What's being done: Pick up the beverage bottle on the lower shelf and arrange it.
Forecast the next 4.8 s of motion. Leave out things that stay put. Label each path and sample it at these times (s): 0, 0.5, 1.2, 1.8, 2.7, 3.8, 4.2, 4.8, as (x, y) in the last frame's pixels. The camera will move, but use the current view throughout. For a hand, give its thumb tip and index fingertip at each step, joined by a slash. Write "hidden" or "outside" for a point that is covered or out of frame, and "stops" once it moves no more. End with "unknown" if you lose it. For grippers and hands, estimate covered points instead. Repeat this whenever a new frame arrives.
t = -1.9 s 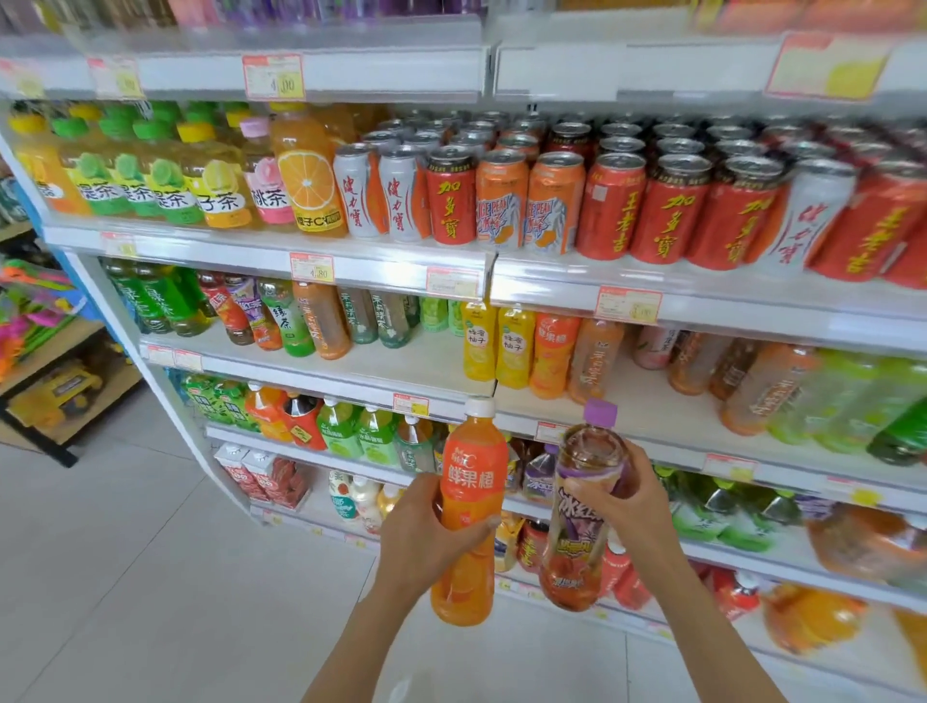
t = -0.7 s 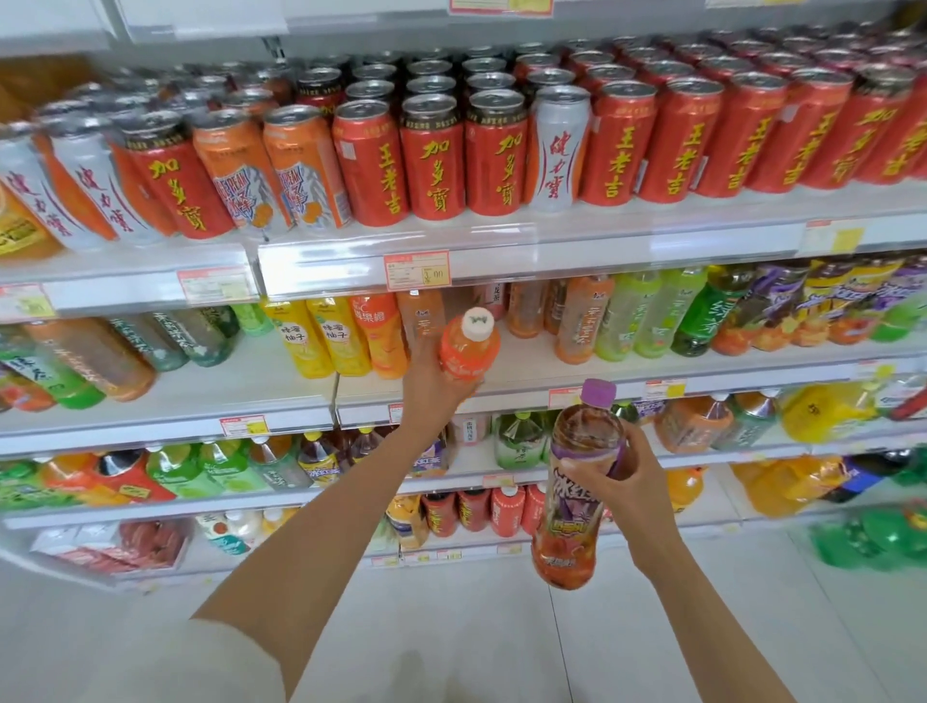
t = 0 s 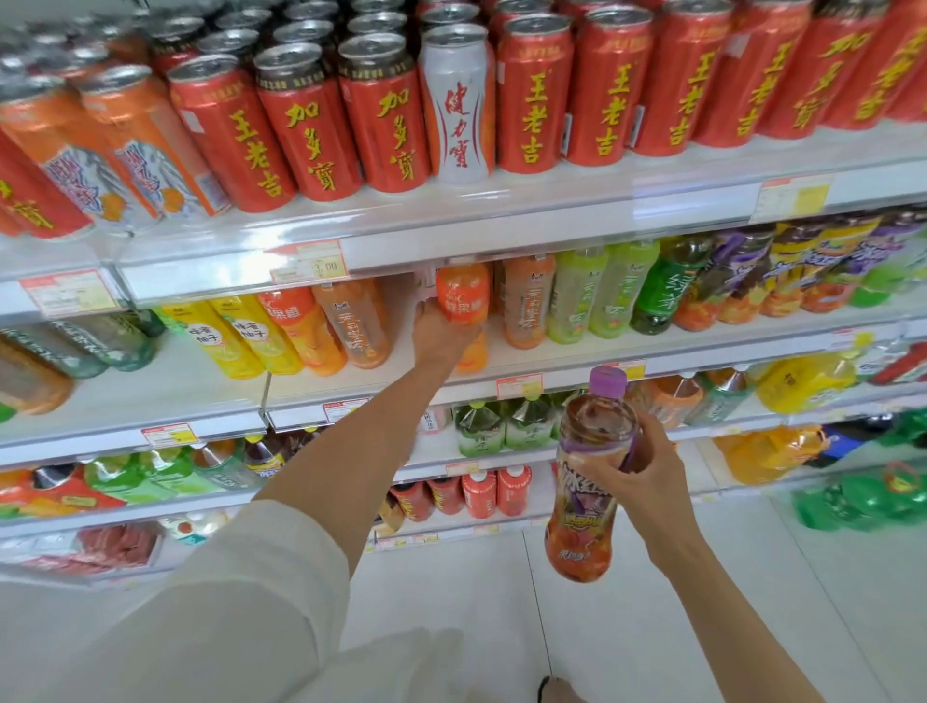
iced tea bottle with purple cap and label: (591, 475) (548, 439) (329, 459) (185, 515) (252, 440) (262, 456) (221, 493) (240, 477)
pale peach drink bottle with white cap: (356, 322) (356, 322) (356, 322) (353, 324) (427, 386) (413, 343) (383, 322) (391, 316)
left hand: (488, 325)/(443, 305) (490, 398)/(474, 389) (360, 479)/(317, 467) (216, 539)/(186, 529) (283, 471)/(261, 451) (294, 496)/(275, 456) (249, 531)/(237, 491) (264, 514)/(253, 476)
right hand: (566, 467)/(601, 405) (523, 425)/(554, 376) (367, 357)/(380, 346) (320, 313)/(362, 277) (391, 368)/(420, 317) (390, 364)/(427, 305) (359, 318)/(397, 273) (379, 338)/(415, 316)

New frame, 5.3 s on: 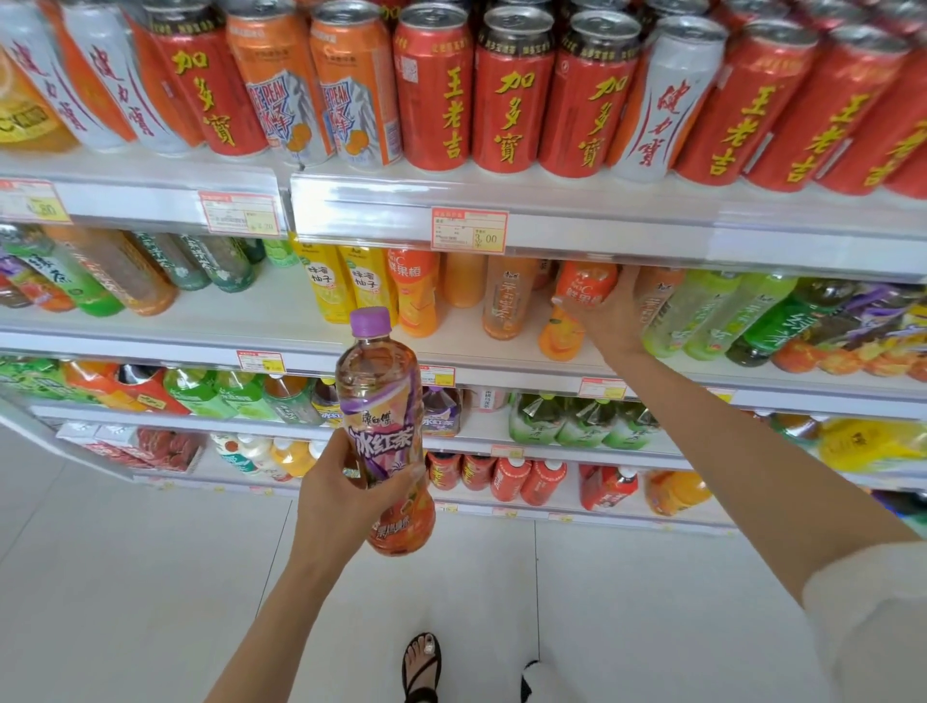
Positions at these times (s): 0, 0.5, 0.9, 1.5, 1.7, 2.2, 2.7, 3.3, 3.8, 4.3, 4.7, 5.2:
orange juice bottle with white cap: (578, 304) (562, 311) (472, 318) (455, 298) (454, 299) (461, 295) stops
iced tea bottle with purple cap and label: (385, 432) (367, 454) (346, 464) (303, 475) (306, 472) (309, 490) (331, 474) (350, 468) (409, 447) (433, 442) (498, 439) (673, 499)
pale peach drink bottle with white cap: (508, 296) (508, 296) (508, 296) (508, 296) (508, 296) (506, 284) (508, 293) (541, 300) (572, 296) (591, 299) stops
left hand: (419, 473)/(386, 429) (405, 494)/(367, 454) (385, 502)/(348, 461) (338, 519)/(311, 471) (339, 516)/(313, 467) (338, 532)/(316, 489) (360, 514)/(337, 477) (381, 505)/(353, 465) (440, 489)/(406, 445) (463, 485)/(428, 441) (533, 485)/(496, 438) (704, 552)/(653, 501)
right hand: (548, 297)/(611, 256) (529, 332)/(576, 277) (444, 345)/(481, 280) (428, 293)/(476, 244) (427, 293)/(484, 265) (458, 314)/(475, 312) (501, 310)/(528, 304) (525, 294)/(571, 268) (532, 313)/(542, 313) (542, 327)/(557, 302) (584, 377)/(577, 367) (742, 525)/(729, 505)

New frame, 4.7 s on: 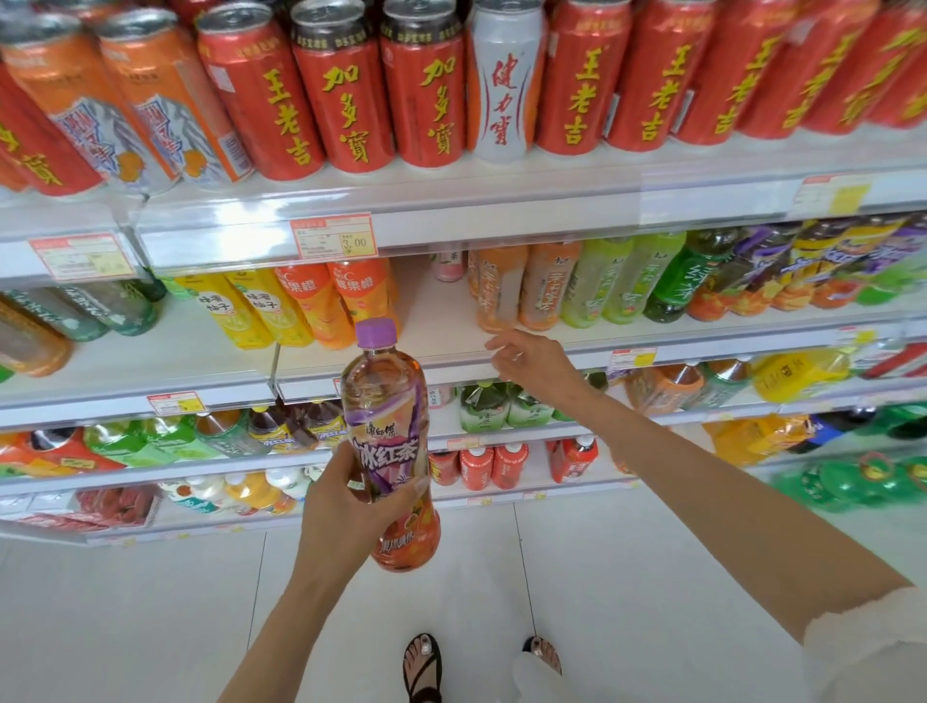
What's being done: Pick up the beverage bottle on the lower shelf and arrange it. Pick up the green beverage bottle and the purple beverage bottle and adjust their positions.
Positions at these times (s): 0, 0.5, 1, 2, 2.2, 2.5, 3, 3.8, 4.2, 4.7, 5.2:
iced tea bottle with purple cap and label: (391, 446) (573, 473) (665, 505) outside outside outside outside (857, 337) (801, 365) (848, 397) (896, 394)
green tea bottle with gold cap: (687, 275) (687, 275) (687, 275) (687, 275) (687, 275) (686, 275) (692, 274) (687, 380) (659, 426) (726, 412) (761, 411)
left hand: (425, 488)/(396, 445) (604, 519)/(556, 477) (703, 552)/(644, 489) outside (820, 303)/(776, 264) (737, 258)/(689, 232) (744, 277)/(695, 235) (783, 363)/(686, 347) (732, 404)/(662, 386) (835, 400)/(755, 373) (842, 379)/(816, 364)
right hand: (495, 362)/(488, 353) (656, 481)/(642, 463) (762, 545)/(758, 527) outside outside outside outside (837, 347)/(853, 294) (784, 373)/(792, 322) (830, 399)/(842, 355) (882, 385)/(885, 349)

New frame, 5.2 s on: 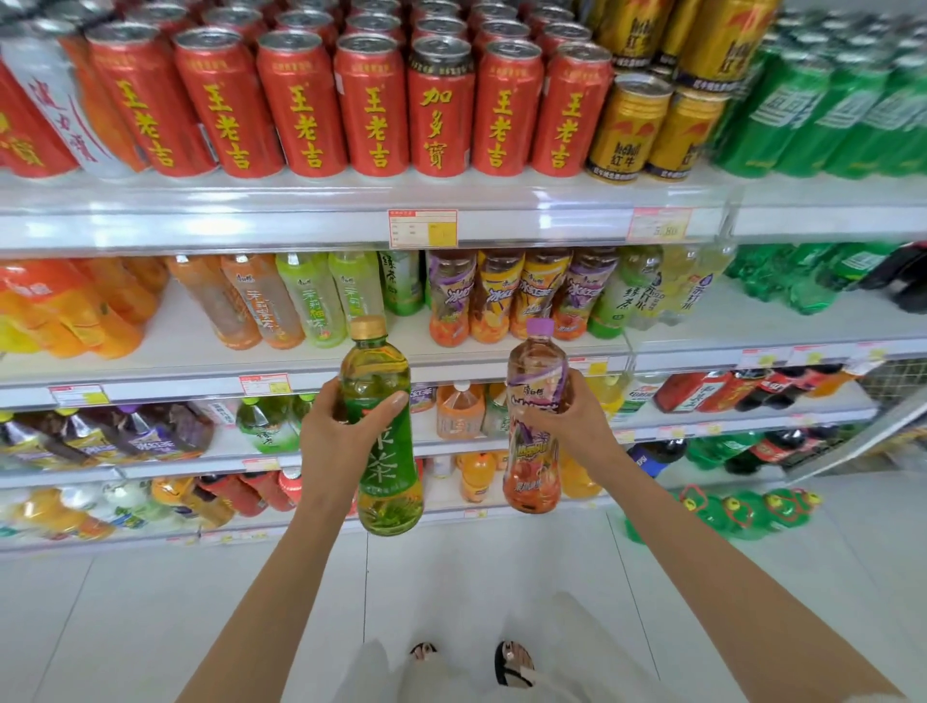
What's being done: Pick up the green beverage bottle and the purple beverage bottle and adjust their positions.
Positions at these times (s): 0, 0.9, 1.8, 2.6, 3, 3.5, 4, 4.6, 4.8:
iced tea bottle with purple cap and label: (535, 417) (578, 363) (880, 53) (735, 258) (693, 240) outside outside outside outside
green tea bottle with gold cap: (380, 428) (445, 422) (551, 357) (562, 362) (560, 316) (599, 25) (593, 30) (625, 65) (603, 183)
left hand: (401, 395)/(379, 381) (467, 418)/(428, 381) (559, 369)/(532, 323) (569, 355)/(539, 307) (585, 313)/(533, 261) outside (643, 11)/outside (660, 58)/outside (630, 196)/(564, 124)
right hand: (513, 408)/(539, 375) (551, 371)/(579, 321) (805, 85)/(918, 25) (684, 299)/(718, 210) (657, 271)/(673, 182) outside outside outside outside

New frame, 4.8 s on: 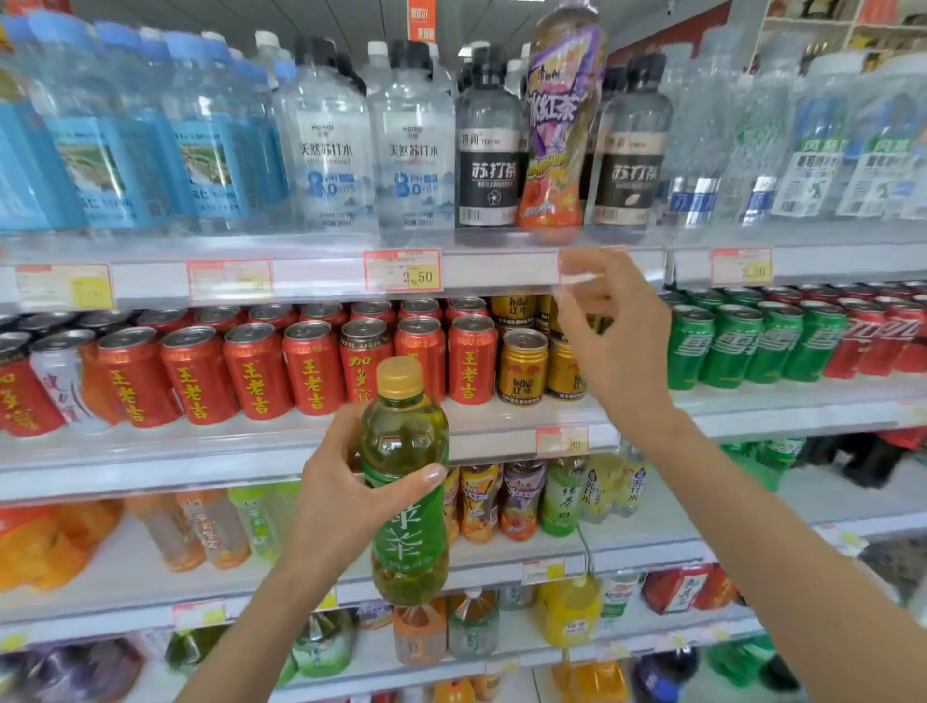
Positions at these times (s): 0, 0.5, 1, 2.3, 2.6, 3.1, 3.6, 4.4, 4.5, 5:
green tea bottle with gold cap: (406, 483) (397, 611) (363, 636) (372, 626) (353, 650) (324, 682) (333, 665) (319, 675) (306, 684) outside
iced tea bottle with yellow cap and label: (479, 502) (479, 502) (479, 502) (479, 502) (479, 502) (474, 502) (481, 520) (473, 503) (472, 504) (466, 497)
iced tea bottle with purple cap and label: (389, 528) (389, 528) (389, 528) (389, 528) (389, 528) (389, 528) (389, 528) (389, 528) (389, 528) (329, 530)
left hand: (441, 481)/(409, 414) (444, 611)/(390, 550) (396, 632)/(348, 574) (403, 623)/(363, 566) (386, 649)/(339, 587) (360, 681)/(305, 615) (368, 664)/(320, 600) (359, 673)/(308, 607) (349, 684)/(293, 616) outside/(235, 654)
right hand: (561, 289)/(563, 255) (519, 496)/(541, 458) (520, 452)/(537, 450) (526, 454)/(544, 468) (510, 491)/(514, 467) (468, 450)/(490, 456) (488, 522)/(499, 500) (478, 459)/(497, 459) (484, 474)/(496, 460) (371, 462)/(398, 462)

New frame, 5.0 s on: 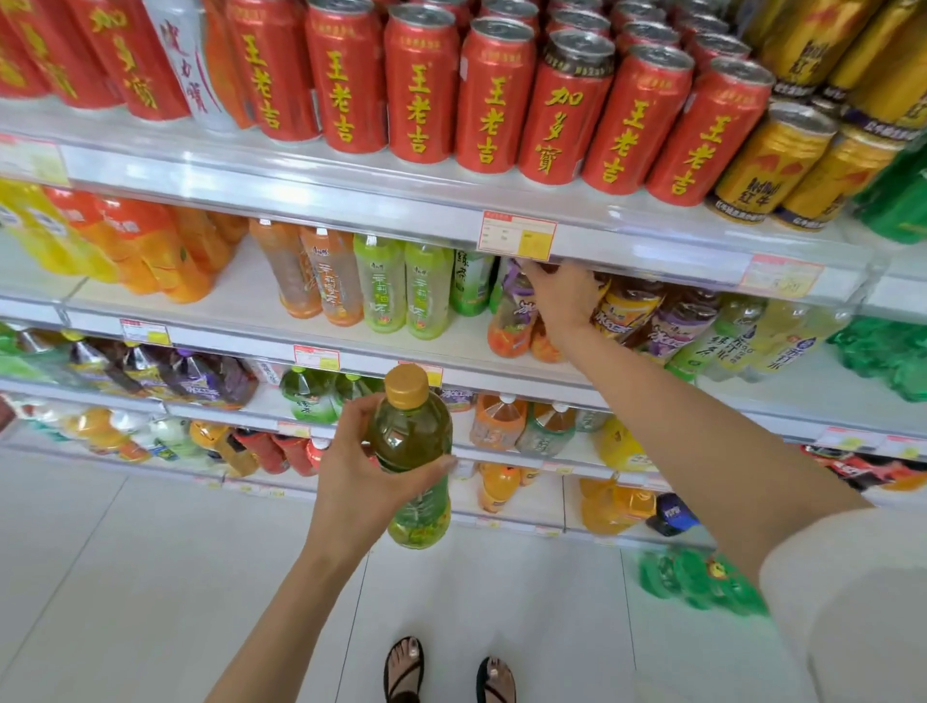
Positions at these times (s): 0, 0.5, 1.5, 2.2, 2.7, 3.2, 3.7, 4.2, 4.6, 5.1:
green tea bottle with gold cap: (413, 457) (381, 416) (417, 424) (467, 389) (753, 149) outside outside outside (566, 260) (540, 436)
iced tea bottle with purple cap and label: (516, 307) (528, 316) (527, 313) (566, 334) outside hidden outside outside hidden hidden
left hand: (464, 469)/(406, 402) (431, 431)/(377, 371) (454, 437)/(407, 369) (507, 397)/(466, 326) (857, 97)/(761, 6) outside outside outside (655, 263)/(574, 153) (604, 438)/(510, 367)
right hand: (521, 253)/(543, 262) (541, 300)/(564, 295) (544, 303)/(567, 284) (587, 286)/(602, 269) unknown

